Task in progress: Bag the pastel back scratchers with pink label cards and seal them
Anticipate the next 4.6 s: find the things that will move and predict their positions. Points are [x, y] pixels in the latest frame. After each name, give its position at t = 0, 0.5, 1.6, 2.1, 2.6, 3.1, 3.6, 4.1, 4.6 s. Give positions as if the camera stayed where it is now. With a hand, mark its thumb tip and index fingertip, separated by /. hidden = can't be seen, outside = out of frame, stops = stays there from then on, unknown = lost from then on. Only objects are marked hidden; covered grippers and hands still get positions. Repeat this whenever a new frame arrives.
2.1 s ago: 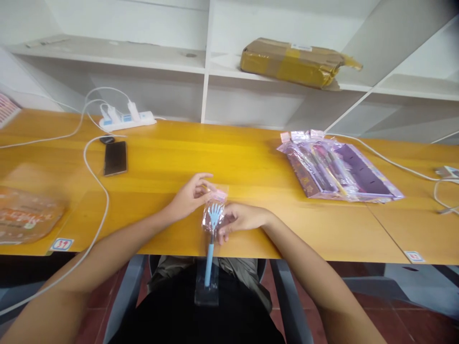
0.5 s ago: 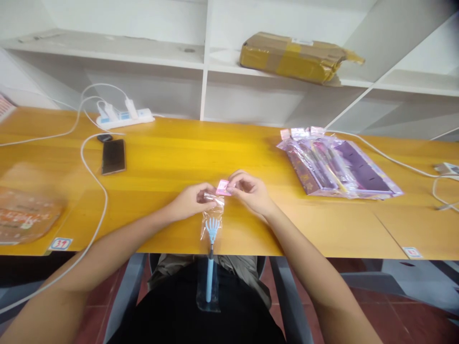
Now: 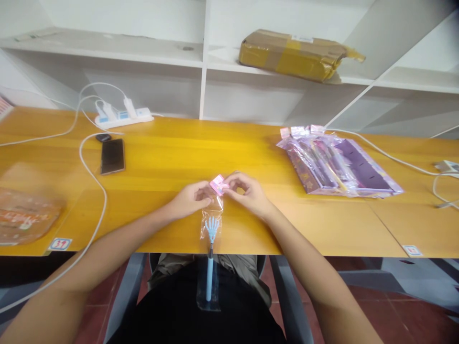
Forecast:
pink label card: [219, 185] [216, 188] [214, 202] stops
left hand: [214, 202]/[219, 192] [214, 204]/[220, 191] [215, 202]/[222, 190] [214, 203]/[221, 192] [215, 207]/[219, 195] [218, 202]/[220, 200] [219, 209]/[219, 200] [218, 210]/[220, 201] [219, 215]/[220, 202]
right hand: [223, 190]/[224, 184] [222, 192]/[223, 187] [222, 197]/[213, 198] [226, 189]/[218, 186] [226, 188]/[221, 189] [221, 197]/[222, 200] [217, 210]/[219, 210] [218, 211]/[222, 211] [225, 212]/[223, 212]

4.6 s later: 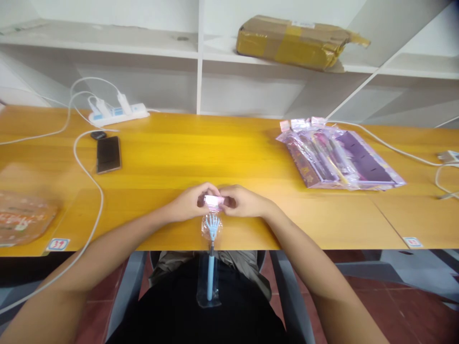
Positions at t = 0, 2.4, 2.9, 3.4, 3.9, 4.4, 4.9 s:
blue back scratcher in clear bag: [212, 248] [318, 136] [342, 135] hidden hidden hidden hidden
pink label card: [214, 202] [290, 120] hidden hidden hidden hidden hidden
large bunch of bagged pastel back scratchers: [320, 153] [320, 153] [335, 122] hidden [187, 158] [205, 170] [206, 172]
small bunch of bagged back scratchers: hidden hidden hidden [322, 153] [322, 153] [310, 149] hidden
left hand: [217, 212]/[218, 199] [211, 192]/[212, 188] [209, 191]/[212, 186] [211, 190]/[211, 184] [203, 171]/[203, 171] stops
right hand: [223, 209]/[222, 208] [310, 167]/[333, 148] [314, 160]/[345, 150] [336, 119]/[388, 93] [210, 187]/[217, 155] [302, 158]/[321, 159] unknown

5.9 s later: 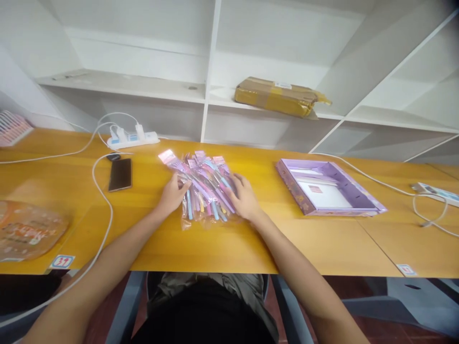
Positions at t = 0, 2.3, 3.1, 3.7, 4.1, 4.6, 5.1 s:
large bunch of bagged pastel back scratchers: [203, 186] [208, 183] [204, 183] [180, 176] [167, 164] stops
blue telescopic back scratcher: hidden [196, 197] [203, 239] [196, 253] [194, 250] [193, 223] [191, 223]
light blue handle grip: hidden [208, 213] [176, 250] [173, 250] [172, 246] [173, 230] [172, 243]
clear plastic bag: hidden [196, 197] [199, 240] [198, 254] [196, 252] [193, 223] [189, 227]
pink and purple label card: hidden [178, 166] [233, 221] [233, 255] [231, 252] [227, 213] [216, 195]
left hand: [189, 181]/[184, 177] [194, 181]/[197, 183] [223, 236]/[228, 226] [210, 261]/[206, 257] [208, 258]/[204, 256] [213, 215]/[212, 215] [216, 214]/[216, 203]
right hand: [226, 189]/[228, 176] [212, 226]/[206, 215] [230, 189]/[233, 185] [187, 216]/[190, 179] [174, 193]/[169, 174] [227, 178]/[216, 189] [215, 207]/[213, 188]

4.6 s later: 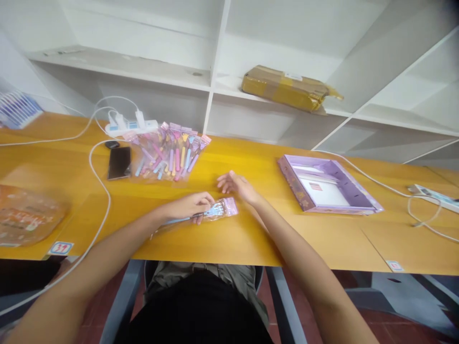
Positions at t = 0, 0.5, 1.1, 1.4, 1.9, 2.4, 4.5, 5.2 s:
blue telescopic back scratcher: [195, 216] [195, 216] [195, 219] [194, 220] [196, 217] [208, 215] [227, 193] [234, 199]
light blue handle grip: [174, 222] [173, 234] [172, 237] [172, 238] [174, 234] [190, 235] [210, 204] [213, 207]
clear plastic bag: [195, 216] [196, 219] [195, 221] [195, 223] [200, 217] [213, 212] hidden [289, 185]
pink and purple label card: [229, 206] [220, 189] [222, 193] [224, 194] [235, 182] hidden [216, 211] [216, 211]
left hand: [215, 208]/[214, 208] [219, 207]/[218, 196] [218, 212]/[221, 196] [218, 213]/[220, 198] [219, 212]/[213, 212] [221, 220]/[220, 220] [220, 204]/[218, 213] [219, 207]/[216, 215]
right hand: [230, 171]/[219, 183] [217, 201]/[216, 181] [232, 186]/[233, 184] [228, 191]/[227, 192] [237, 177]/[237, 184] [235, 185]/[232, 194] unknown

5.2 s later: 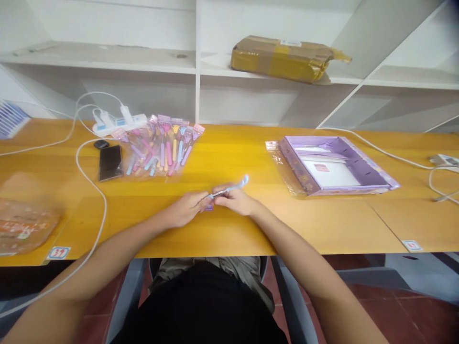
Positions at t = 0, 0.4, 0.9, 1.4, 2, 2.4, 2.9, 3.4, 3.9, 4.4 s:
blue telescopic back scratcher: [226, 190] [226, 192] [228, 187] [228, 186] [248, 180] [299, 153] [261, 165] stops
light blue handle grip: [206, 200] [205, 192] [207, 187] [206, 186] [197, 184] [186, 174] [199, 189] [197, 189] [233, 171] [236, 169]
left hand: [212, 199]/[211, 207] [205, 194]/[202, 199] [203, 187]/[201, 195] [201, 187]/[198, 194] [197, 185]/[191, 192] [184, 178]/[182, 181] [200, 191]/[196, 196] [203, 184]/[199, 188] [174, 164]/[177, 159] [170, 165]/[167, 160]
right hand: [213, 203]/[223, 203] [209, 189]/[223, 199] [214, 183]/[229, 193] [215, 184]/[232, 194] [241, 176]/[260, 185] [296, 145]/[295, 160] [259, 160]/[261, 161] [206, 196]/[204, 184] [230, 174]/[234, 165] [233, 172]/[234, 166]

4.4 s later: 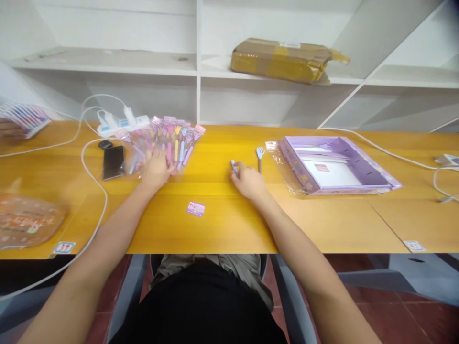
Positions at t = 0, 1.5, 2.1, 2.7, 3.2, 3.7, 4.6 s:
pink back scratcher: hidden [204, 200] [192, 209] [185, 213] [181, 209] [189, 201] [227, 176]
clear plastic bag: hidden [204, 204] [193, 208] [187, 214] [185, 207] [191, 202] [247, 157]
pink and purple label card: hidden [230, 162] [213, 171] [215, 183] [225, 176] [201, 204] hidden
left hand: [171, 164]/[168, 160] [199, 186]/[206, 181] [208, 196]/[208, 186] [203, 207]/[214, 183] [201, 208]/[212, 192] [206, 195]/[203, 182] [212, 200]/[210, 203]
right hand: [232, 172]/[234, 166] [217, 186]/[209, 185] [209, 189]/[221, 192] [222, 178]/[220, 178] [229, 170]/[232, 176] unknown

